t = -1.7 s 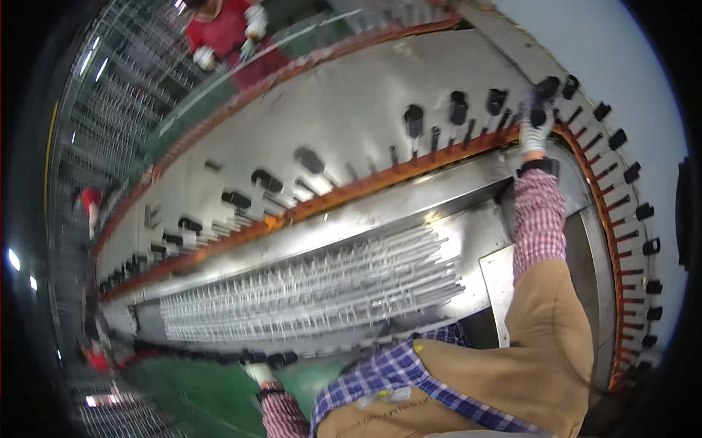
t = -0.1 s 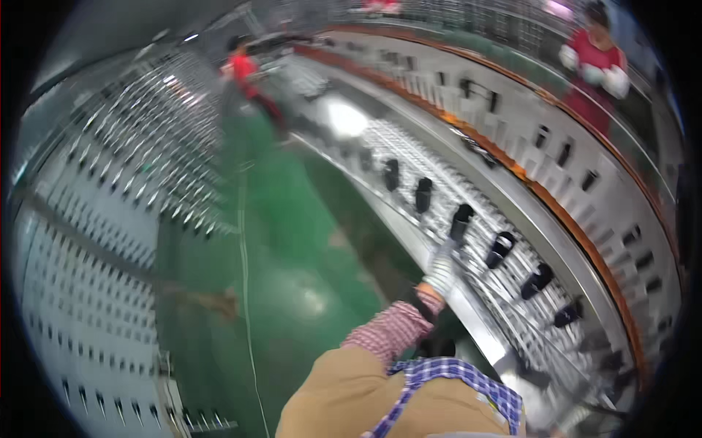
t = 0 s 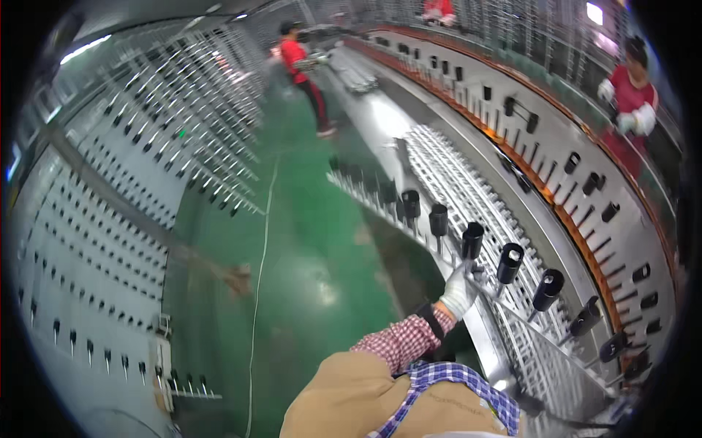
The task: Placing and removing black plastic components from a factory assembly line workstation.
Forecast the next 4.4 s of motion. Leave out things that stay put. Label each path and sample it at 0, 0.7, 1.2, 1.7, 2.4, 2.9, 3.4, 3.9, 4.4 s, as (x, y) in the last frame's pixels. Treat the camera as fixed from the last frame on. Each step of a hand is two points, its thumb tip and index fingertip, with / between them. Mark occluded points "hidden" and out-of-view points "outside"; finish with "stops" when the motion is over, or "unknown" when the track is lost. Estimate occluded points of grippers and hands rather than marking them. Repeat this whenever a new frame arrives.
long metal peg rack: (483, 290) (221, 283) (83, 272) (90, 308) hidden hidden hidden hidden hidden
long metal peg rack: hidden hidden hidden hidden (462, 231) (443, 244) (443, 233) (463, 271) (450, 235)
left hand: (464, 260)/(473, 262) (254, 331)/(260, 323) (220, 387)/(225, 380) (246, 362)/(252, 357) (381, 192)/(386, 196) (400, 160)/(399, 166) (393, 128)/(396, 136) (378, 129)/(378, 133) (387, 128)/(390, 134)
right hand: (574, 360)/(582, 358) (213, 321)/(211, 319) (63, 274)/(68, 274) (91, 299)/(93, 299) (437, 236)/(435, 241) (447, 244)/(444, 251) (496, 292)/(494, 292) (487, 293)/(486, 267) (488, 302)/(486, 295)

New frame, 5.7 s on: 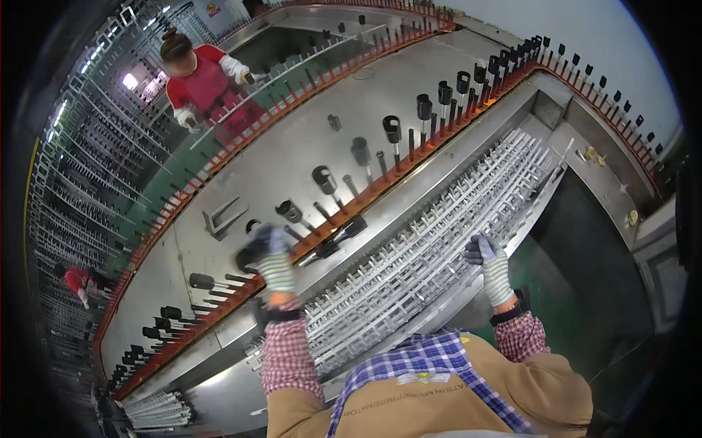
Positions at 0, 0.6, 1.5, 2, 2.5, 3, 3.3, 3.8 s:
long metal peg rack: (439, 298) (399, 336) (361, 351) (393, 342) (435, 311) (431, 305) (444, 300) (422, 309)
black plastic component: (257, 230) (336, 264) (267, 385) stops
black plastic component: (249, 258) (329, 299) (267, 413) (291, 391) (294, 365) stops
black plastic component: hidden (413, 120) (340, 343) (315, 355) (311, 363) (324, 343) stops
black plastic component: hidden hidden hidden hidden (464, 79) (464, 79) (464, 79) (425, 141)
black plastic component: hidden hidden hidden hidden (339, 165) (383, 127) (476, 114) (443, 160)
left hand: (280, 230)/(272, 228) (353, 279)/(348, 271) (290, 388)/(288, 390) (316, 375)/(309, 376) (304, 370)/(306, 368) (331, 375)/(310, 381) (329, 362)/(320, 362) (336, 354)/(334, 362)
right hand: (484, 237)/(474, 239) (409, 133)/(412, 139) (345, 351)/(345, 350) (326, 370)/(327, 363) (341, 363)/(343, 363) (372, 155)/(376, 156) (463, 112)/(461, 112) (421, 162)/(415, 168)

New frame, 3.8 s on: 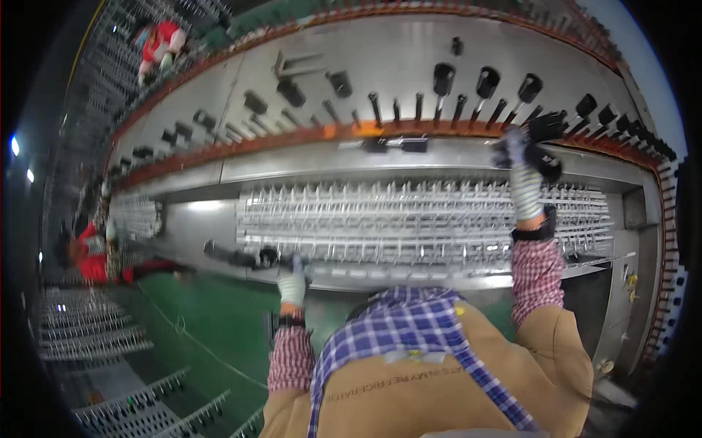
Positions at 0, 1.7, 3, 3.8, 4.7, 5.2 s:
long metal peg rack: (406, 274) (452, 265) (441, 254) (452, 248) (476, 258) (476, 254)
black plastic component: (545, 127) (321, 202) stops
black plastic component: (545, 164) (361, 207) stops
black plastic component: hidden hidden (399, 228) (392, 208) stops
black plastic component: hidden (570, 97) (414, 269) (483, 236) stops
black plastic component: hidden hidden hidden hidden (633, 137) (624, 151)
black plastic component: hidden hidden hidden hidden (633, 157) (622, 173)
left hand: (299, 259)/(294, 264) (314, 260)/(294, 259) (380, 240)/(367, 239) (370, 233)/(358, 232) (431, 243)/(412, 241) (433, 243)/(417, 246)
right hand: (516, 141)/(504, 141) (555, 104)/(551, 107) (411, 249)/(406, 239) (500, 245)/(491, 224) (627, 149)/(628, 151) (609, 157)/(603, 153)

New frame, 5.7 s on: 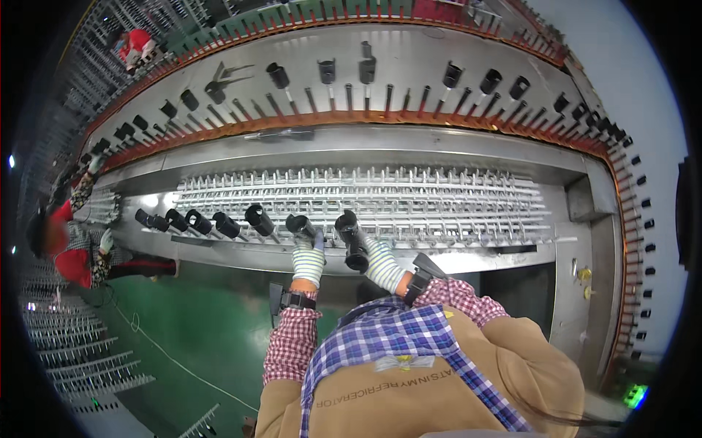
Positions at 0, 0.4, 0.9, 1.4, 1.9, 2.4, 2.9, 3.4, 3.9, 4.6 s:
long metal peg rack: (335, 249) (349, 242) (356, 244) (381, 257) (410, 253) (404, 221) (390, 206) (396, 206) (376, 215) (400, 226)
black plastic component: (348, 227) (355, 181) stops
black plastic component: (356, 258) (398, 218) (399, 191) stops
black plastic component: hidden hidden hidden hidden (590, 134) (523, 154) (449, 189) (420, 201) stops
black plastic component: hidden hidden hidden (559, 109) (586, 145) (524, 184) (442, 222) (463, 197) (435, 212) (435, 212)
left hand: (318, 231)/(315, 239) (318, 229)/(316, 237) (303, 235)/(286, 230) (344, 250)/(335, 246) (383, 237)/(370, 232) (406, 206)/(398, 212) (413, 193)/(399, 208) (406, 194)/(401, 203) (386, 208)/(372, 201) (411, 220)/(398, 216)
right hand: (354, 246)/(350, 233) (381, 244)/(391, 234) (498, 170)/(491, 170) (555, 116)/(555, 118) (583, 140)/(585, 140) (513, 174)/(505, 174) (446, 214)/(442, 202) (462, 216)/(464, 208) (550, 164)/(545, 166) (604, 155)/(600, 155)

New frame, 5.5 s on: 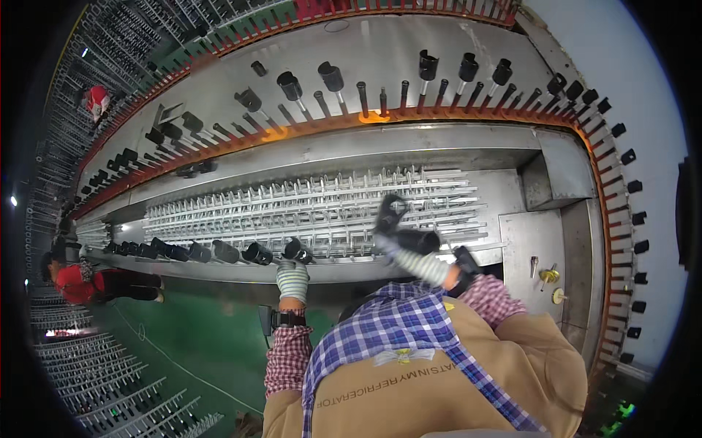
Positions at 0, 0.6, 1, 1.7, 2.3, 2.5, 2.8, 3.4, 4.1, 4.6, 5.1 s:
long metal peg rack: (269, 266) (261, 269) (265, 280) (271, 298) (259, 302) (239, 289) (180, 292) (169, 363) (118, 383) (97, 411) (89, 408)
black plastic component: (160, 247) (160, 247) (160, 247) hidden hidden hidden (116, 279) hidden hidden hidden hidden
black plastic component: (178, 253) (178, 253) (178, 253) (178, 253) (178, 253) (153, 263) (127, 273) hidden hidden hidden hidden
black plastic component: (199, 253) (199, 253) (199, 253) (199, 253) (199, 253) (172, 263) (146, 273) hidden hidden hidden hidden
black plastic component: (225, 252) (225, 252) (225, 252) (225, 252) (225, 252) (186, 274) (156, 286) (150, 360) hidden hidden hidden
black plastic component: (258, 254) (258, 254) (258, 254) (258, 254) (258, 254) (215, 273) (186, 285) (154, 348) (130, 402) hidden hidden
black plastic component: (296, 252) (296, 252) (296, 252) (296, 252) (296, 252) (256, 271) (233, 288) (167, 330) (122, 397) hidden hidden
black plastic component: (392, 211) (330, 271) (330, 271) (330, 271) (330, 271) (288, 287) (253, 312) (158, 332) (108, 399) hidden hidden
black plastic component: (418, 241) (394, 279) (393, 313) (393, 313) (393, 313) (316, 315) (270, 343) (130, 368) (92, 410) hidden hidden
black plastic component: hidden hidden hidden (593, 171) (437, 316) (434, 314) (327, 396) (110, 410) hidden hidden hidden
left hand: (298, 258)/(292, 250) (289, 256)/(288, 251) (291, 270)/(285, 262) (292, 282)/(285, 285) (234, 292)/(244, 288) (197, 264)/(204, 255) (164, 281)/(176, 267) (164, 352)/(163, 350) (164, 404)/(166, 396) outside outside
right hand: (402, 239)/(391, 235) (371, 274)/(373, 275) (405, 302)/(398, 286) (570, 165)/(565, 164) (410, 326)/(423, 322) (411, 326)/(419, 324) (372, 352)/(380, 343) (190, 364)/(183, 350) (132, 391)/(129, 388) (102, 409)/(100, 406) (93, 409)/(90, 407)

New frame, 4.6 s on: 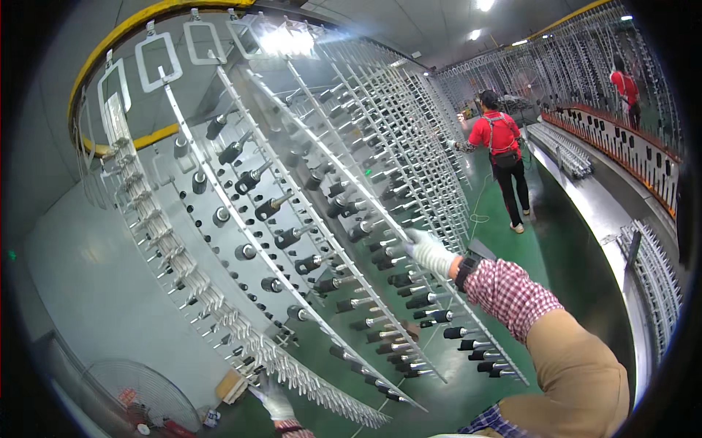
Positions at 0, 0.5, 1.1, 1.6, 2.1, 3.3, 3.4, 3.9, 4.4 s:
long metal peg rack: (400, 232) (390, 204) (389, 204) (424, 172) hidden hidden hidden hidden hidden
bundle of empty metal racks: (203, 290) (186, 287) (161, 272) (432, 197) (571, 155) hidden hidden hidden hidden
left hand: (254, 389)/(265, 373) (284, 369)/(287, 368) (254, 378)/(242, 369) unknown
right hand: (406, 245)/(405, 236) (387, 213)/(385, 205) (389, 221)/(386, 214) (448, 278)/(400, 259) (603, 168)/(593, 160) unknown

